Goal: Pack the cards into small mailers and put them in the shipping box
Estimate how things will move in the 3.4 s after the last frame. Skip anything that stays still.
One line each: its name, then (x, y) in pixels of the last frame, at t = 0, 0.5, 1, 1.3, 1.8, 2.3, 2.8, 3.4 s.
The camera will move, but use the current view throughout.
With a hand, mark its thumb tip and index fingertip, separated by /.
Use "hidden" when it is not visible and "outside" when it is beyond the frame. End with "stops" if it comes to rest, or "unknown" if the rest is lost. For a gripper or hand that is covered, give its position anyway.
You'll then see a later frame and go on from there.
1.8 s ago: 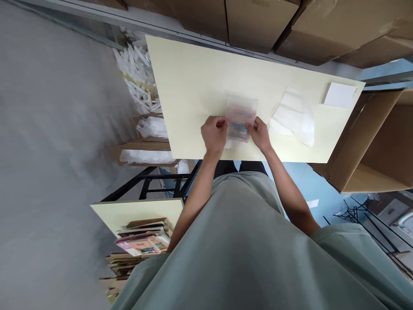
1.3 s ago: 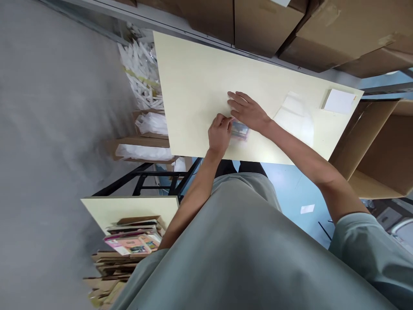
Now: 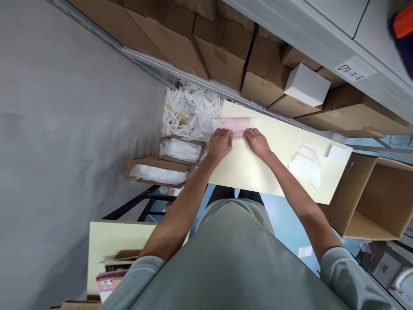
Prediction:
pink card pack: (235, 127) (237, 126) (240, 121) (252, 120) (237, 128) (242, 130) stops
translucent wrapping sheet: (233, 126) (232, 124) (245, 119) (258, 117) (239, 123) (243, 129) stops
white plastic wrapper: (306, 164) (306, 164) (306, 164) (306, 164) (306, 164) (306, 164) (300, 162) (199, 187)
left hand: (230, 138)/(234, 136) (230, 135)/(232, 133) (233, 134)/(238, 135) (245, 134)/(249, 131) unknown
right hand: (245, 137)/(242, 139) (245, 137)/(242, 137) (241, 128)/(241, 136) (250, 126)/(247, 132) (240, 137)/(241, 128) (290, 157)/(296, 150) (303, 170)/(301, 167) (208, 195)/(201, 190)

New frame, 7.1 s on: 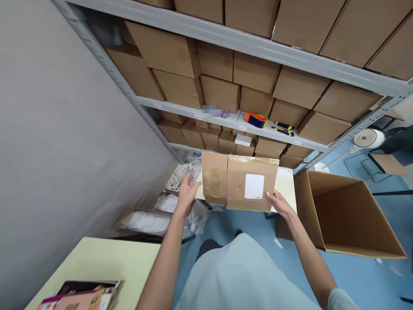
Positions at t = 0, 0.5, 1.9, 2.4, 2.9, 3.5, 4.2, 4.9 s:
small cardboard box with white label: (239, 182) (248, 175) (254, 167) (253, 165) (256, 166) (254, 171) (252, 168) (257, 155)
left hand: (201, 181)/(194, 173) (228, 169)/(228, 165) (242, 167)/(243, 162) (242, 159)/(240, 156) (249, 163)/(247, 159) (245, 172)/(245, 170) (244, 168)/(243, 168) (245, 125)/(248, 125)
right hand: (267, 192)/(262, 189) (269, 180)/(272, 180) (266, 168)/(267, 165) (267, 164)/(266, 172) (271, 169)/(270, 172) (265, 176)/(265, 178) (264, 168)/(264, 172) (252, 121)/(254, 117)

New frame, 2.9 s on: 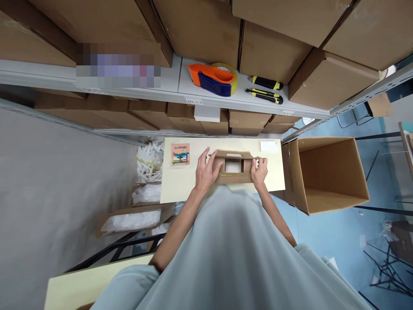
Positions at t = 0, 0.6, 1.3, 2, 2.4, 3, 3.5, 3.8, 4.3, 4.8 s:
orange and blue tape dispenser: (214, 79) (214, 79) (214, 79) (205, 74) (213, 121) (221, 171) (223, 178) (225, 180) (228, 177) (240, 171)
left hand: (221, 162)/(218, 153) (221, 166)/(220, 162) (217, 162)/(217, 161) (196, 105)/(202, 103) (205, 144)/(204, 139) (197, 171)/(199, 161) (214, 170)/(213, 172) (218, 169)/(219, 171) (214, 173)/(216, 174) (205, 166)/(204, 168)
right hand: (255, 159)/(254, 159) (248, 165)/(248, 166) (245, 158)/(246, 161) (211, 85)/(214, 74) (210, 132)/(214, 125) (215, 184)/(215, 173) (225, 191)/(227, 183) (223, 190)/(225, 182) (229, 190)/(229, 182) (241, 175)/(247, 175)

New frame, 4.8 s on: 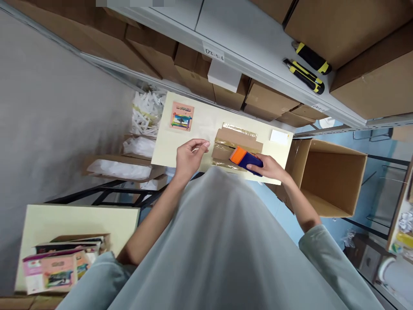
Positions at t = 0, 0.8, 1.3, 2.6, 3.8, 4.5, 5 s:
small cardboard box with white label: (236, 145) (236, 145) (222, 141) (243, 150) (235, 160) (235, 150) (237, 149)
orange and blue tape dispenser: (247, 160) (237, 152) (237, 151) (274, 161) (269, 79) (246, 25) (244, 26)
left hand: (209, 142)/(207, 144) (212, 140)/(212, 141) (219, 141)/(217, 139) (218, 142)/(217, 141) (267, 114)/(281, 88) (222, 129)/(220, 113) (230, 146)/(219, 142)
right hand: (246, 166)/(252, 166) (228, 155)/(240, 155) (229, 155)/(243, 156) (274, 164)/(278, 163) (271, 97)/(271, 91) (259, 65)/(268, 38) (249, 151)/(261, 148)

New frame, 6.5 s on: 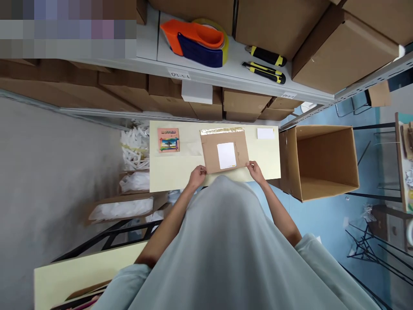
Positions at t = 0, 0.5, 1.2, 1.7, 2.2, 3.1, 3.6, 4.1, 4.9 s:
pink card pack: (168, 140) (168, 140) (168, 140) (168, 140) (168, 140) (168, 140) (171, 142) (163, 139) (161, 137)
translucent wrapping sheet: (180, 146) (180, 146) (180, 146) (180, 146) (180, 146) (180, 146) (182, 140) (163, 134) (158, 133)
left hand: (204, 172)/(205, 170) (200, 145)/(204, 143) (218, 158)/(205, 146) (194, 156)/(192, 155) (196, 156)/(194, 156) (159, 154)/(156, 151) (169, 151)/(163, 142) (162, 143)/(165, 144) (157, 146)/(154, 144)
right hand: (246, 161)/(247, 164) (250, 144)/(245, 146) (241, 156)/(250, 150) (260, 157)/(259, 158) (259, 156)/(258, 159) (170, 169)/(174, 161) (193, 142)/(194, 143) (162, 136)/(168, 135) (162, 142)/(163, 143)

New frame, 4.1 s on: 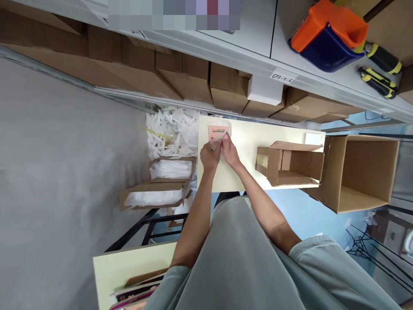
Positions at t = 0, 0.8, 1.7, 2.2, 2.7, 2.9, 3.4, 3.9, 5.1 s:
pink card pack: (217, 136) (216, 134) (336, 167) (294, 163) (296, 164) (308, 167) (308, 167) hidden hidden
translucent wrapping sheet: (221, 132) (217, 131) (339, 168) (294, 163) (297, 164) (308, 167) (308, 167) hidden hidden
small cardboard box with white label: (290, 164) (290, 164) (290, 164) (290, 164) (290, 164) (304, 164) (297, 160) (299, 167) (299, 173)
left hand: (218, 142)/(217, 141) (212, 143)/(208, 140) (333, 166)/(328, 164) (288, 158)/(285, 160) (286, 160)/(286, 158) (288, 166)/(286, 155) (279, 170)/(276, 155) (279, 164)/(279, 159) (313, 95)/(315, 94)
right hand: (224, 135)/(223, 132) (220, 140)/(219, 141) (329, 166)/(328, 152) (299, 162)/(294, 162) (301, 164)/(294, 159) (324, 166)/(318, 158) (306, 171)/(304, 162) (305, 167)/(306, 157) (339, 98)/(339, 82)

